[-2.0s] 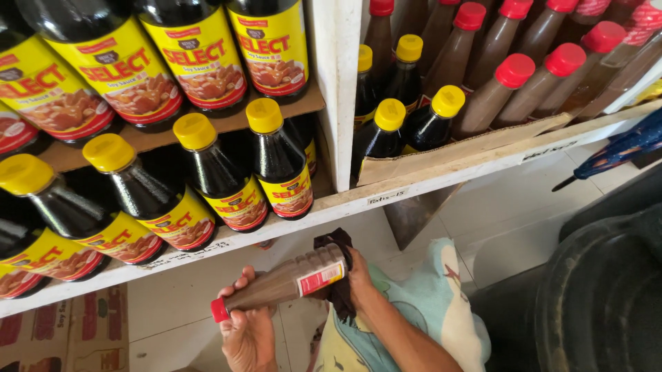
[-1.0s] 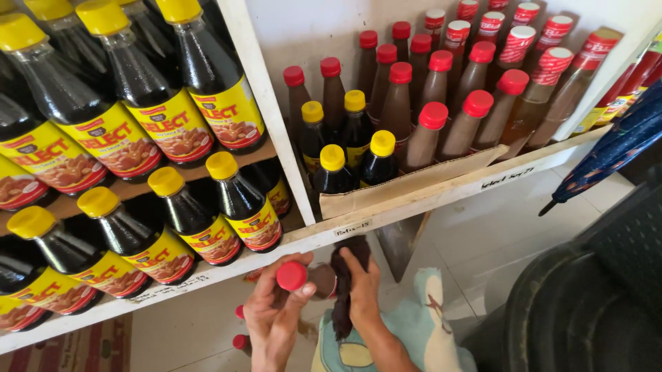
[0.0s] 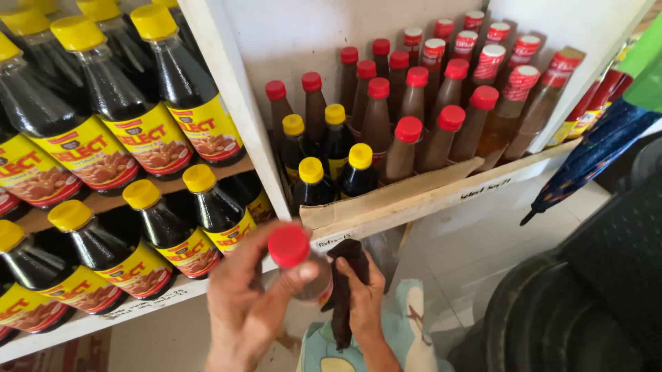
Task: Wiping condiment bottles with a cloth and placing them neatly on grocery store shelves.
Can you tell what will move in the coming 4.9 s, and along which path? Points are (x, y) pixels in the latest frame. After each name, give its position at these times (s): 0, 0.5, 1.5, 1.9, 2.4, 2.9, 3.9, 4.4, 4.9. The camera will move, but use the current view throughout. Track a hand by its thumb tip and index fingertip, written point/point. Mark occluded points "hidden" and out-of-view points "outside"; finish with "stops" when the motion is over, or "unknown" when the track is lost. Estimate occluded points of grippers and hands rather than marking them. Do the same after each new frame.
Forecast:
dark brown cloth: (345, 284) (328, 285) (329, 279) (328, 276) (324, 274) (324, 272) (316, 281) (310, 298) (321, 294)
red-capped brown sauce bottle: (302, 266) (326, 63) (277, 31) (272, 52) (282, 54) (286, 77) (299, 89) (299, 89) hidden
left hand: (311, 265)/(291, 227) (335, 53)/outside outside (271, 28)/(262, 16) (278, 31)/(266, 18) (286, 59)/(278, 49) (347, 93)/(349, 63) (343, 365)/(347, 370) unknown
right hand: (339, 261)/(338, 253) (318, 270)/(321, 267) (317, 271)/(321, 265) (316, 269)/(319, 267) (314, 268)/(319, 266) (313, 268)/(318, 265) (306, 271)/(312, 270) (294, 287)/(304, 283) (312, 277)/(320, 270)

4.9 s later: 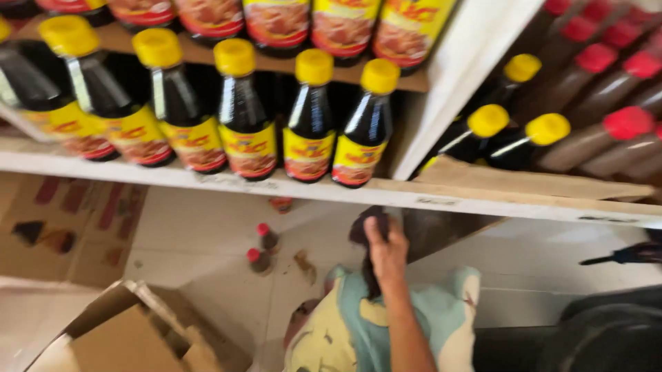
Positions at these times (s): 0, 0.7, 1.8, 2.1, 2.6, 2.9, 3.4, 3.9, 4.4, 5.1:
dark brown cloth: (367, 240) (337, 234) (330, 251) (341, 249) (350, 256) (347, 263) (337, 268) (315, 266) (321, 266) (327, 257)
red-capped brown sauce bottle: (259, 261) (252, 261) (292, 250) (298, 238) (296, 238) (294, 237) (281, 243) (290, 245) (313, 251) (305, 243)
right hand: (367, 221)/(373, 217) (342, 226)/(344, 211) (305, 246)/(312, 224) (345, 227)/(344, 223) (363, 231)/(354, 224) (351, 230)/(341, 234) (331, 238)/(324, 238) (313, 250)/(314, 235) (327, 257)/(323, 226) (313, 257)/(323, 232)

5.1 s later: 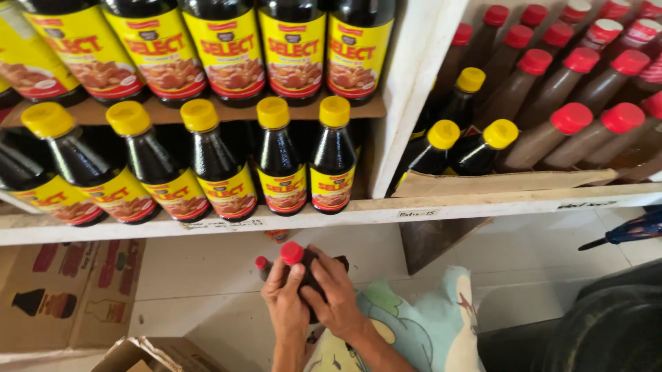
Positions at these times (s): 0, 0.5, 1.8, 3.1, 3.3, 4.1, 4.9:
dark brown cloth: (323, 281) (329, 293) (386, 286) (384, 288) (383, 280) (389, 272) (372, 256)
red-capped brown sauce bottle: (300, 271) (279, 268) (324, 271) (358, 251) (468, 185) outside (457, 12)
left hand: (303, 267)/(297, 251) (246, 268)/(245, 242) (302, 284)/(291, 249) (382, 293)/(364, 255) (509, 237)/(498, 172) outside outside
right hand: (308, 284)/(316, 257) (345, 248)/(325, 245) (404, 238)/(382, 241) (405, 243)/(395, 232) (407, 236)/(385, 242) (412, 234)/(391, 239) (387, 230)/(377, 236)

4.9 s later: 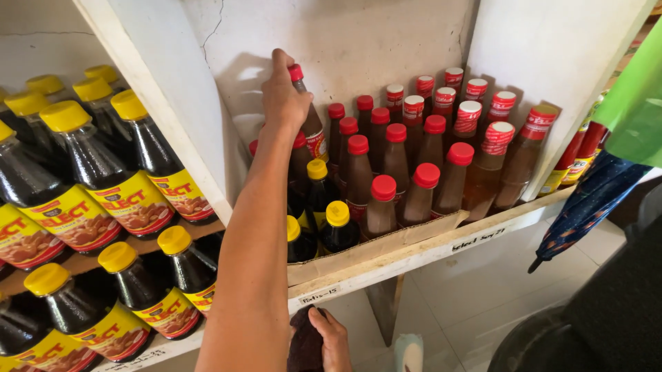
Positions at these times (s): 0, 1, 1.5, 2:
red-capped brown sauce bottle: (307, 114) (312, 137) (312, 144) (312, 144)
left hand: (306, 96)/(289, 66) (317, 118)/(304, 107) (293, 117)/(280, 110) (282, 119)/(278, 114)

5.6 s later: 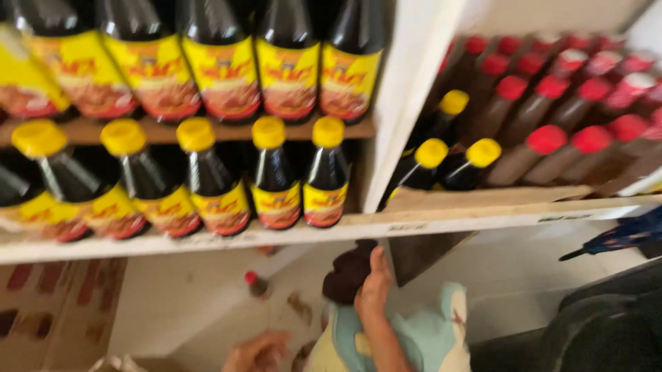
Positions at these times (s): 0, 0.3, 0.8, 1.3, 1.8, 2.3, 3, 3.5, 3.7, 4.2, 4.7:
dark brown cloth: (349, 273) (347, 280) (344, 284) (335, 282) (335, 293) (336, 295) (338, 315) (337, 307) (329, 323) (322, 325) (335, 305)
red-capped brown sauce bottle: (257, 285) (257, 285) (254, 293) (295, 287) (321, 284) (309, 287) (298, 298) (297, 298) (291, 301) (304, 308) (330, 313)
right hand: (377, 252)/(372, 247) (376, 256)/(367, 250) (370, 258)/(363, 254) (355, 260)/(350, 254) (346, 266)/(340, 265) (347, 264)/(339, 262) (347, 264)/(325, 272) (339, 268)/(322, 274) (324, 281)/(317, 276) (306, 300)/(307, 273) (326, 281)/(336, 262)

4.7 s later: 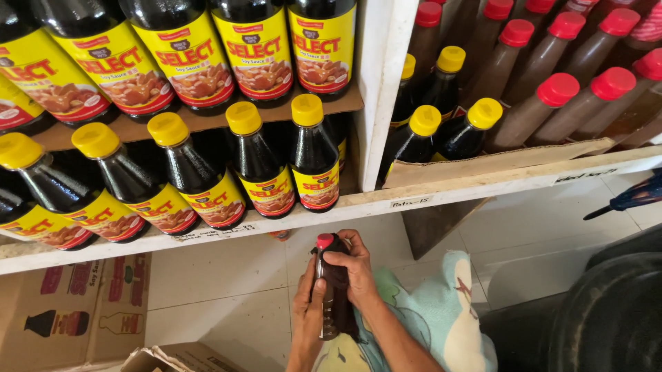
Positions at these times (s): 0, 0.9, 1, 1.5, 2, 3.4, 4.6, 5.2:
dark brown cloth: (338, 279) (315, 287) (310, 290) (323, 300) (323, 296) (370, 259) (359, 232) (357, 236)
red-capped brown sauce bottle: (328, 287) (297, 285) (283, 286) (267, 288) (271, 287) (312, 250) outside outside
left hand: (321, 280)/(315, 258) (290, 283)/(285, 264) (285, 290)/(268, 273) (254, 296)/(245, 272) (273, 291)/(248, 272) (224, 233)/(257, 223) outside outside
right hand: (327, 256)/(337, 237) (303, 275)/(308, 255) (295, 283)/(299, 262) (324, 259)/(303, 263) (313, 267)/(312, 256) (377, 252)/(367, 222) (358, 239)/(358, 220) (357, 242)/(356, 223)

